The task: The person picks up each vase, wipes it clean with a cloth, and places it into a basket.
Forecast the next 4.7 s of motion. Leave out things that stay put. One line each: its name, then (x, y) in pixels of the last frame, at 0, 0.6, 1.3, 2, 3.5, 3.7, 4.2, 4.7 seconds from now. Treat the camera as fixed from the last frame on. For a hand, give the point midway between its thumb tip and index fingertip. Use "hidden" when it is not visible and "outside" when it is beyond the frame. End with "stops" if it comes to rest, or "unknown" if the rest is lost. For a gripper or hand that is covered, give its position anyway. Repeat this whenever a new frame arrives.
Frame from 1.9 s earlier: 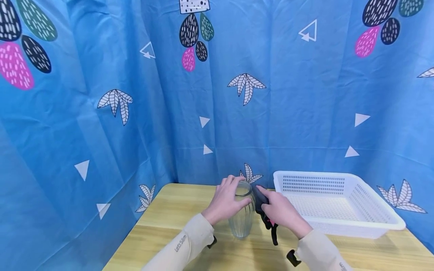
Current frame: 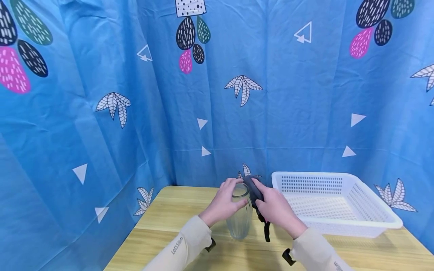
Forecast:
dark gray cleaning cloth with strap: (255, 198) (259, 228) (260, 213) (256, 205) (256, 199) (257, 206) (259, 231) (259, 209)
right hand: (252, 190) (251, 216) (253, 204) (253, 198) (253, 192) (253, 199) (252, 223) (255, 200)

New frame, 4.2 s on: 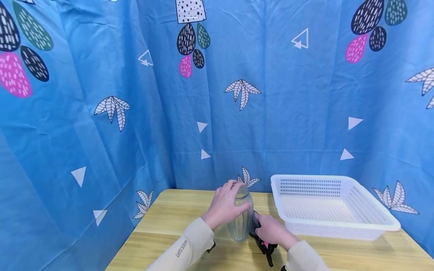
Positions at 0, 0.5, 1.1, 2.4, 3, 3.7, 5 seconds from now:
dark gray cleaning cloth with strap: (258, 233) (258, 211) (257, 217) (258, 208) (258, 228) (254, 196) (256, 196)
right hand: (252, 225) (254, 201) (252, 209) (253, 200) (253, 218) (251, 189) (252, 189)

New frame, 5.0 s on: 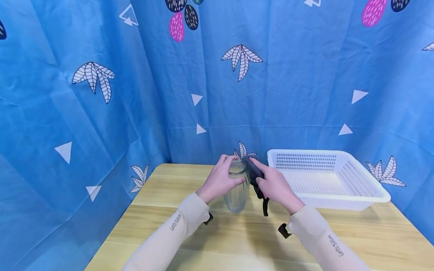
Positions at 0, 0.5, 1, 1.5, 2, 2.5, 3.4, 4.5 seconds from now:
dark gray cleaning cloth with strap: (255, 176) (252, 182) (252, 201) (257, 185) (255, 186) (253, 203) (256, 181) (256, 177)
right hand: (251, 169) (246, 176) (247, 192) (253, 177) (251, 177) (248, 193) (251, 174) (253, 171)

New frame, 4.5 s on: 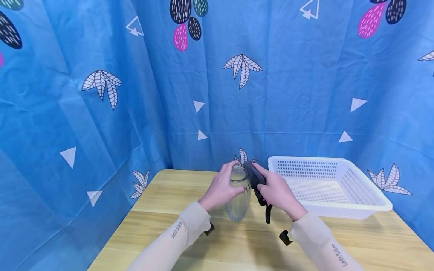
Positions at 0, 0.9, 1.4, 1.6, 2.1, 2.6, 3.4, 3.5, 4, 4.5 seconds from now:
dark gray cleaning cloth with strap: (256, 181) (254, 210) (257, 191) (257, 184) (254, 200) (255, 206) (254, 195) (254, 201) (255, 204) (256, 181)
right hand: (253, 175) (250, 200) (253, 183) (253, 178) (249, 192) (249, 197) (250, 189) (249, 194) (249, 195) (252, 175)

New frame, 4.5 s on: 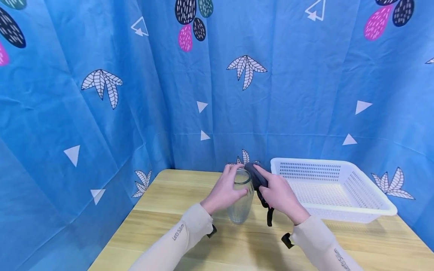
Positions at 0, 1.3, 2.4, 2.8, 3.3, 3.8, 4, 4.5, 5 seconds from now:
dark gray cleaning cloth with strap: (258, 183) (260, 193) (257, 209) (261, 188) (257, 201) (258, 209) (260, 198) (260, 193) (257, 213)
right hand: (255, 177) (256, 185) (251, 199) (256, 181) (252, 193) (252, 200) (255, 192) (254, 185) (252, 204)

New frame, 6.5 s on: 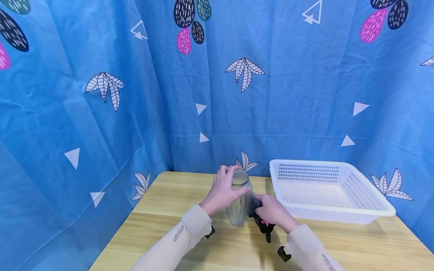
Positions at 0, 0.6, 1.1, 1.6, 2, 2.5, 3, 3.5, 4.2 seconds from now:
dark gray cleaning cloth with strap: (256, 211) (258, 184) (256, 204) (258, 209) (259, 188) (257, 199) (257, 211) (258, 190) (255, 212)
right hand: (250, 202) (255, 179) (251, 196) (252, 200) (255, 182) (251, 193) (251, 203) (256, 183) (250, 202)

